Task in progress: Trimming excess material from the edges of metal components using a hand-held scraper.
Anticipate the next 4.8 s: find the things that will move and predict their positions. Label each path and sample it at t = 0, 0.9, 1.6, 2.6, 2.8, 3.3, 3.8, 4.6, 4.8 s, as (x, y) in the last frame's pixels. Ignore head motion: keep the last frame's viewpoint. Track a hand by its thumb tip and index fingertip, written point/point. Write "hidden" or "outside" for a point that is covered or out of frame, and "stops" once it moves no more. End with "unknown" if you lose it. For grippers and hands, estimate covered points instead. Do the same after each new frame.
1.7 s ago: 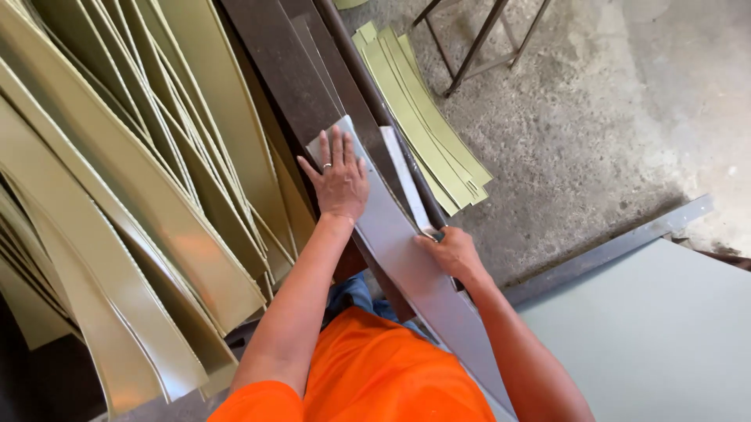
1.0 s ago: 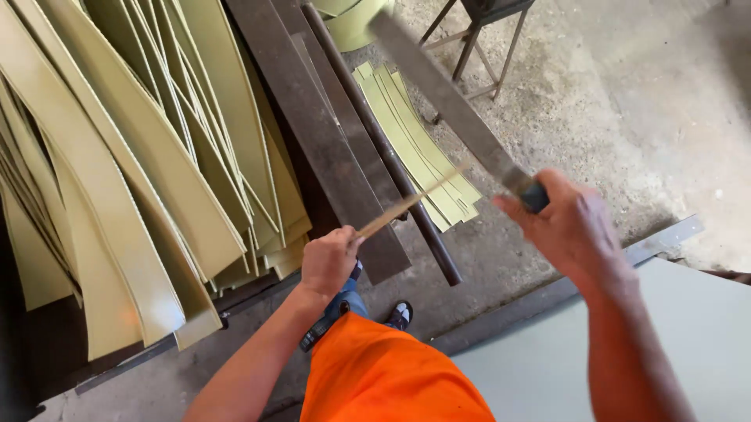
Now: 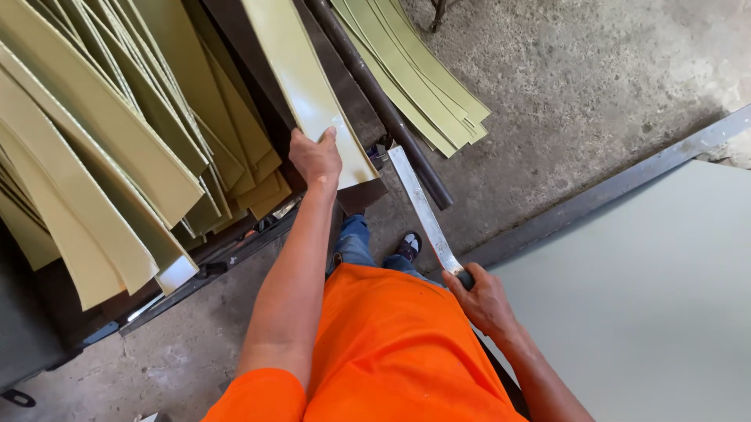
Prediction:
flat steel hand tool with dark handle: (431, 226) (470, 212) (434, 287) (450, 164) (459, 161) (442, 164) (452, 134) (427, 110) (410, 146)
curved metal strip, gray on one side and yellow-green on the other: (287, 53) (282, 56) (279, 26) (436, 236) (437, 232) (428, 241) (428, 238) stops
left hand: (331, 128)/(315, 132) (328, 132)/(312, 135) (332, 144)/(314, 143) (318, 150)/(334, 128) (315, 127)/(352, 103) (368, 144)/(335, 85) (369, 156)/(334, 87) stops
right hand: (447, 276)/(465, 284) (472, 254)/(483, 281) (442, 278)/(465, 301) (454, 225)/(474, 223) (443, 219)/(462, 223) (428, 215)/(448, 221) (460, 178)/(470, 183) (435, 145)/(443, 168) (429, 165)/(436, 183)

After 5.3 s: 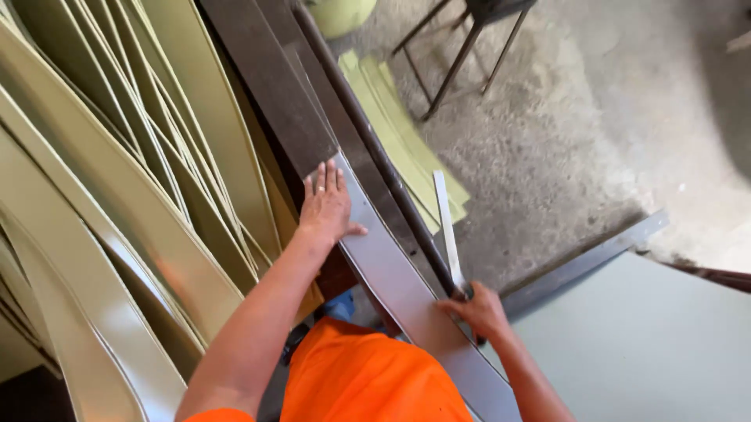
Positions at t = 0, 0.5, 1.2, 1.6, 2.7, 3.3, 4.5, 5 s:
flat steel hand tool with dark handle: (449, 244) (441, 137) (402, 265) (397, 273) (427, 272) (399, 280) (410, 259) (369, 240)
curved metal strip, gray on one side and yellow-green on the other: (428, 322) (403, 196) (275, 138) (270, 156) (277, 157) (283, 156) (284, 149) (280, 144)
left hand: (364, 234)/(333, 165) (442, 321)/(425, 295) (283, 179)/(276, 186) (319, 238)/(315, 243) (323, 208)/(301, 222) (322, 203)/(303, 218) (322, 209)/(304, 221) (332, 222)/(318, 225)
right hand: (441, 303)/(466, 297) (426, 191)/(439, 205) (420, 318)/(432, 311) (419, 335)/(427, 322) (447, 339)/(454, 340) (428, 321)/(442, 326) (424, 312)/(443, 323) (395, 289)/(413, 289)

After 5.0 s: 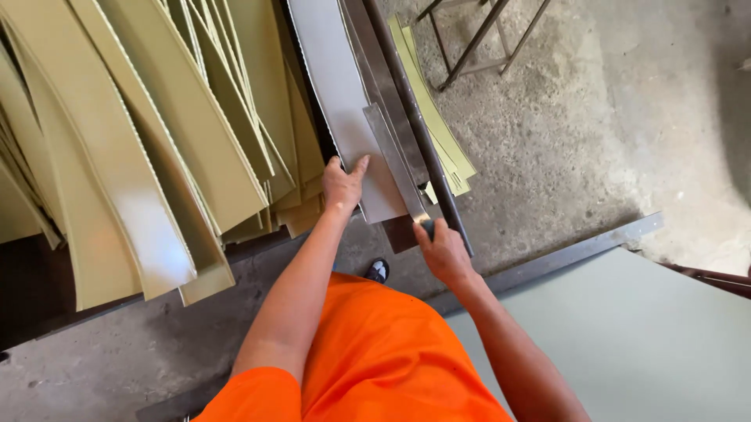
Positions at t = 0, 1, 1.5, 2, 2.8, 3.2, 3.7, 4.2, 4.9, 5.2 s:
flat steel hand tool with dark handle: (401, 178) (426, 157) (433, 100) (407, 148) (447, 172) (424, 163) (412, 146) (432, 154) (486, 119) (408, 164)
curved metal strip, gray on one side and yellow-green on the other: (334, 70) (338, 66) (340, 96) (348, 119) (350, 110) (364, 150) (369, 157) (368, 161) (385, 200) (386, 201)
left hand: (368, 157)/(350, 162) (370, 156)/(353, 164) (372, 171)/(362, 167) (365, 163)/(353, 165) (367, 163)/(354, 163) (374, 172)/(357, 177) (367, 154)/(355, 152) (370, 157)/(354, 160) (356, 126)/(341, 128) (359, 135)/(339, 134)
right hand: (418, 228)/(435, 231) (423, 230)/(436, 242) (428, 197)/(441, 216) (411, 217)/(427, 230) (435, 234)/(451, 250) (433, 224)/(444, 243) (417, 213)/(430, 220) (429, 228)/(446, 242) (451, 214)/(455, 229) (415, 220)/(434, 233)

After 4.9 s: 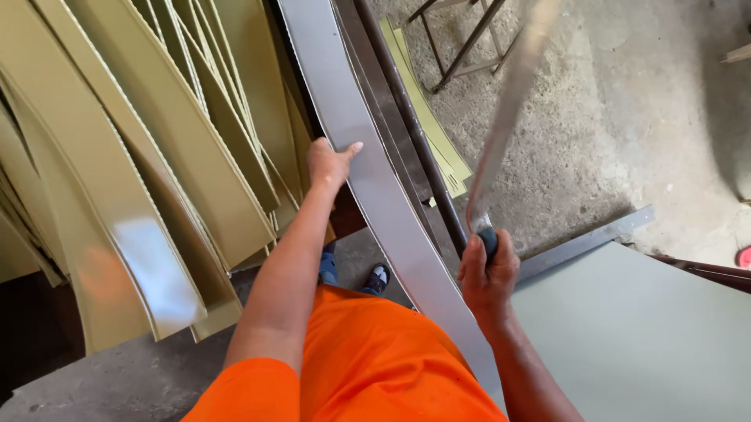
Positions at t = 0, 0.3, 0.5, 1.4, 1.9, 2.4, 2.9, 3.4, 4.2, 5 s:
flat steel hand tool with dark handle: (499, 141) (417, 182) (431, 181) (415, 238) (473, 161) (408, 174) (404, 155) (443, 58) (382, 81) (429, 192)
curved metal strip, gray on one side and yellow-green on the other: (393, 217) (394, 218) (392, 218) (406, 259) (414, 249) (413, 251) (414, 247) (407, 234) (407, 229) (411, 246)
left hand: (361, 145)/(344, 146) (364, 153)/(342, 152) (366, 153)/(350, 149) (378, 191)/(322, 142) (371, 169)/(333, 97) (371, 169)/(334, 96) (372, 171)/(339, 98) (365, 145)/(327, 71) stops
right hand: (468, 236)/(471, 250) (427, 238)/(447, 250) (442, 243)/(454, 248) (431, 288)/(449, 295) (455, 241)/(465, 254) (421, 226)/(439, 234) (416, 208)/(433, 219) (427, 160)/(436, 174) (400, 139)/(414, 150) (436, 240)/(454, 249)

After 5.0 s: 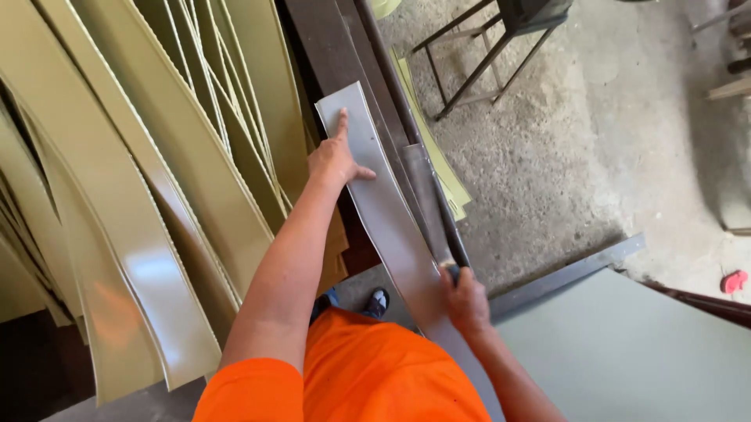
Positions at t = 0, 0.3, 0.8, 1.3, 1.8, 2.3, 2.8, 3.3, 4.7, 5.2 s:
flat steel hand tool with dark handle: (434, 223) (481, 243) (513, 220) (472, 228) (474, 286) (453, 328) (449, 337) (463, 335) (425, 304) (477, 278)
curved metal strip, gray on one side and yellow-green on the other: (417, 279) (432, 282) (450, 315) (370, 147) (330, 150) (337, 159) (349, 165) (347, 169) (337, 170) (340, 166)
left hand: (373, 178)/(338, 105) (373, 173)/(334, 99) (399, 300)/(365, 290) (374, 247)/(355, 257) (373, 229)/(353, 205) (394, 251)/(387, 224) (392, 251)/(393, 222) (391, 254)/(391, 224) (390, 258)/(380, 230) (377, 233)/(368, 208)
right hand: (441, 271)/(458, 281) (461, 300)/(477, 311) (524, 273)/(535, 277) (499, 286)/(511, 285) (486, 354)/(492, 341) (477, 380)/(476, 385) (473, 376)/(482, 400) (484, 352)/(477, 373) (444, 343)/(450, 351) (482, 302)/(475, 318)

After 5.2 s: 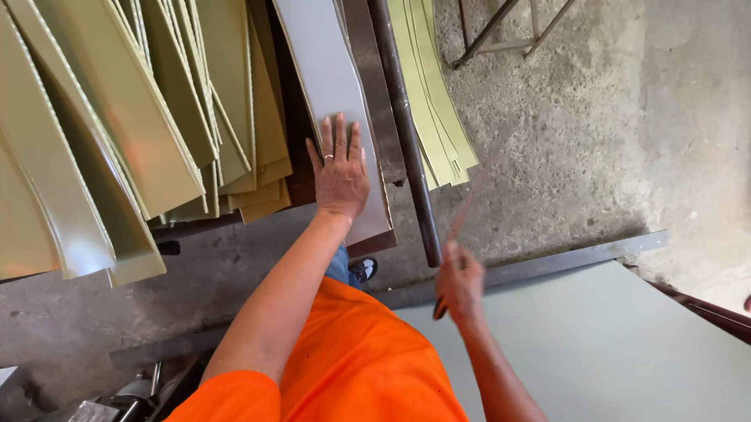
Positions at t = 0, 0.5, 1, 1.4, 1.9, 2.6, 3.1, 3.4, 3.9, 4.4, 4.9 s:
flat steel hand tool with dark handle: (462, 217) (409, 197) (436, 174) (408, 183) (457, 140) (450, 148) (411, 178) (394, 178) (468, 239) (435, 300) (414, 277)
curved metal strip, gray on one side and yellow-green on the other: (326, 70) (323, 76) (330, 76) (326, 75) (326, 68) (327, 71) (324, 76) (329, 66) (357, 124) (342, 132) (334, 126)
left hand: (361, 154)/(355, 124) (362, 157)/(355, 126) (357, 119)/(350, 93) (355, 126)/(347, 95) (357, 129)/(350, 97) (359, 133)/(352, 101) (360, 134)/(352, 105) (361, 132)/(355, 102) (385, 195)/(374, 164) (371, 190)/(365, 154) (368, 191)/(370, 155)
right hand: (461, 243)/(452, 260) (416, 239)/(421, 258) (430, 222)/(431, 246) (409, 224)/(422, 246) (447, 188)/(446, 216) (446, 179)/(440, 211) (414, 218)/(416, 240) (395, 221)/(407, 244) (437, 288)/(447, 295) (410, 355)/(421, 357) (434, 327)/(431, 335)

